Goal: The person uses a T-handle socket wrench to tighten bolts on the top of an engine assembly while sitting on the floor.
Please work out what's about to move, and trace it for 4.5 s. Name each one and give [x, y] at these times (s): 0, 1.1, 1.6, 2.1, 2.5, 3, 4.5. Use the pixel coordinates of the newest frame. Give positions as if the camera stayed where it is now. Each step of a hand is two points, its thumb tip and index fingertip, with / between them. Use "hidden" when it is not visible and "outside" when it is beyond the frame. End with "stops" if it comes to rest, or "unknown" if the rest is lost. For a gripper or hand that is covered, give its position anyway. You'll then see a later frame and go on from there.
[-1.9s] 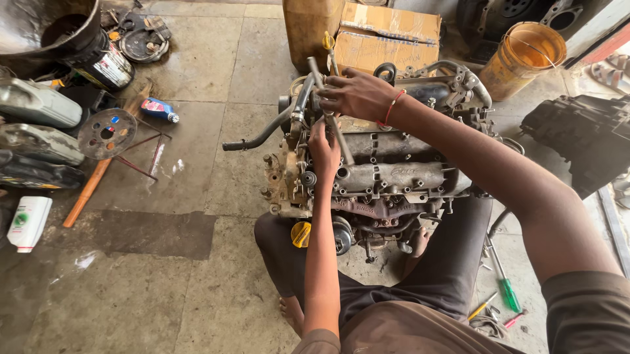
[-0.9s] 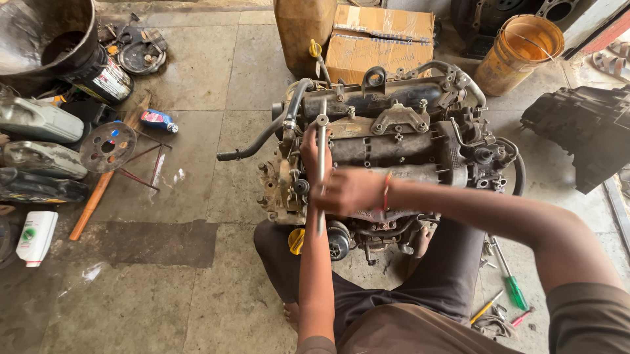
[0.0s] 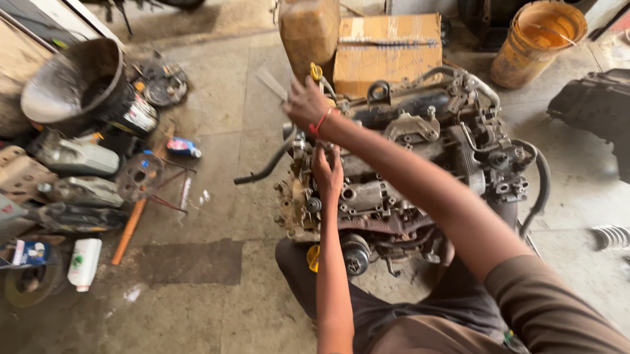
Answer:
steel T-handle socket wrench: [307, 116] [324, 128] [329, 159] [327, 160] [325, 160] [312, 157] [316, 152]
right hand: [296, 113]/[293, 104] [331, 166]/[345, 166] [319, 240]/[312, 229] [319, 236]/[305, 231] [318, 234]/[311, 226] [267, 205]/[269, 195] [291, 193]/[283, 200]

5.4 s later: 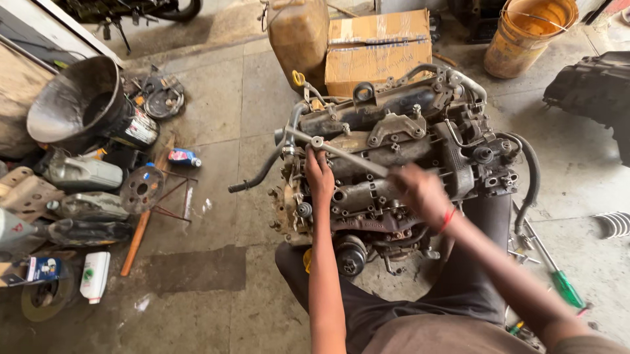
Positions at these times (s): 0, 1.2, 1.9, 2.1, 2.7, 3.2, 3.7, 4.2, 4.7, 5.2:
steel T-handle socket wrench: [340, 153] [323, 141] [320, 157] [320, 157] [311, 155] [318, 139] [316, 141] [318, 145] [319, 147] [312, 148]
right hand: [396, 182]/[389, 176] [379, 122]/[372, 115] [332, 142]/[305, 125] [337, 134]/[319, 121] [349, 130]/[332, 118] [361, 183]/[344, 160] [327, 203]/[323, 185] [317, 214]/[312, 195] [336, 144]/[330, 129] [333, 195]/[322, 185]

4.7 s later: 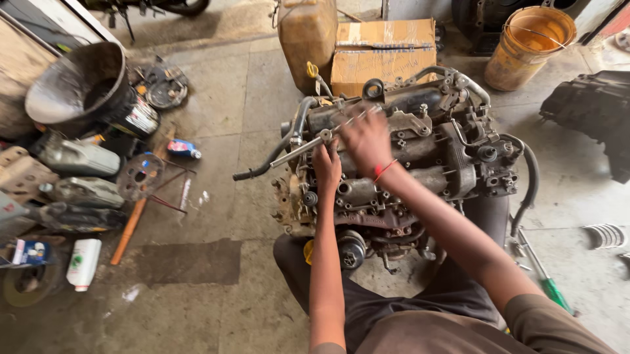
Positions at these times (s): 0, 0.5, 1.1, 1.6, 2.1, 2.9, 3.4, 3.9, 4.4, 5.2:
right hand: [343, 132]/[337, 116] [337, 180]/[327, 169] [338, 136]/[319, 119] [320, 134]/[333, 136] [336, 144]/[321, 124] [327, 139]/[340, 130] [335, 134]/[322, 127] [326, 127]/[327, 114] [329, 134]/[330, 127] [323, 123]/[318, 117]

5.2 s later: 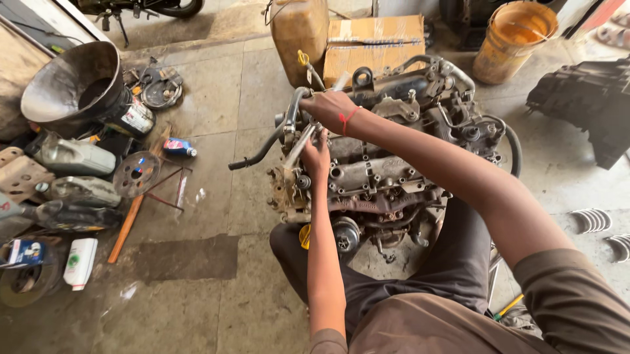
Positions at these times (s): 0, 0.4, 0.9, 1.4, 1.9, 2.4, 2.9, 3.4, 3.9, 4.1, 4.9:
steel T-handle socket wrench: [313, 126] [310, 123] [315, 127] [311, 126] [314, 121] [314, 123] [323, 119] [325, 120] [321, 122] [317, 122] [323, 122]
left hand: [326, 129]/[315, 124] [321, 129]/[312, 121] [322, 131]/[317, 124] [320, 132]/[316, 128] [321, 131]/[316, 128] [320, 130]/[316, 125] [348, 137]/[337, 129] [343, 121]/[362, 121] [336, 131]/[358, 138] [330, 134]/[351, 145] [325, 110]/[303, 114]
right hand: [316, 111]/[310, 106] [325, 117]/[296, 108] [317, 123]/[318, 117] [318, 123]/[337, 120] [321, 121]/[327, 111] [318, 97]/[312, 92] [313, 110]/[307, 118] [303, 118]/[303, 118] [307, 122]/[308, 114] [303, 123]/[305, 114] [302, 111]/[295, 105]

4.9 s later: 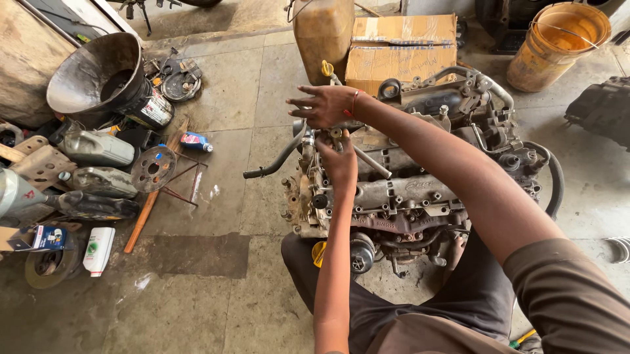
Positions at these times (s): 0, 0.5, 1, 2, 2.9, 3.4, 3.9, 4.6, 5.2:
steel T-handle socket wrench: [345, 141] [330, 131] [329, 124] [385, 165] [376, 177] [374, 179] [370, 178] stops
left hand: [347, 131]/[323, 132] [346, 133]/[333, 123] [374, 146]/[334, 122] [343, 132]/[307, 119] [357, 120]/[357, 131] [358, 118]/[360, 136] [358, 116]/[357, 136] stops
right hand: [322, 127]/[315, 120] [289, 99]/[293, 84] [296, 95]/[296, 94] [433, 198]/[426, 189] [405, 202]/[389, 205] [393, 196]/[395, 212] [387, 197]/[390, 216] [380, 201]/[383, 219] [383, 202]/[376, 218]

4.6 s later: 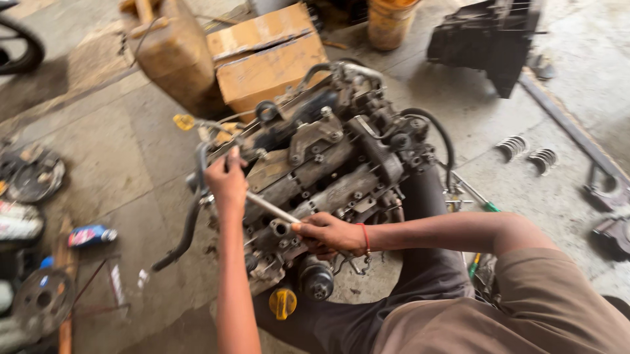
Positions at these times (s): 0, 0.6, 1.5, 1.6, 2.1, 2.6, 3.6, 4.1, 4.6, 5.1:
steel T-handle socket wrench: [273, 208] [274, 208] [281, 185] [280, 177] [270, 165] [263, 157] [274, 163] [273, 161] [320, 166] [345, 163]
left hand: [233, 148]/[243, 166] [235, 145]/[246, 164] [211, 144]/[227, 157] [215, 146]/[229, 163] [202, 153]/[220, 173] [214, 152]/[225, 171] [224, 147]/[235, 159] [216, 141]/[227, 157] [251, 119]/[268, 134] [283, 102]/[299, 119]
right hand: [294, 226]/[306, 241] [297, 226]/[299, 243] [318, 197]/[309, 188] [319, 175]/[314, 171] [311, 155]/[300, 150] [295, 136]/[291, 135] [311, 145]/[317, 146] [307, 153]/[313, 146] [362, 174]/[371, 167] [384, 185]/[382, 169]

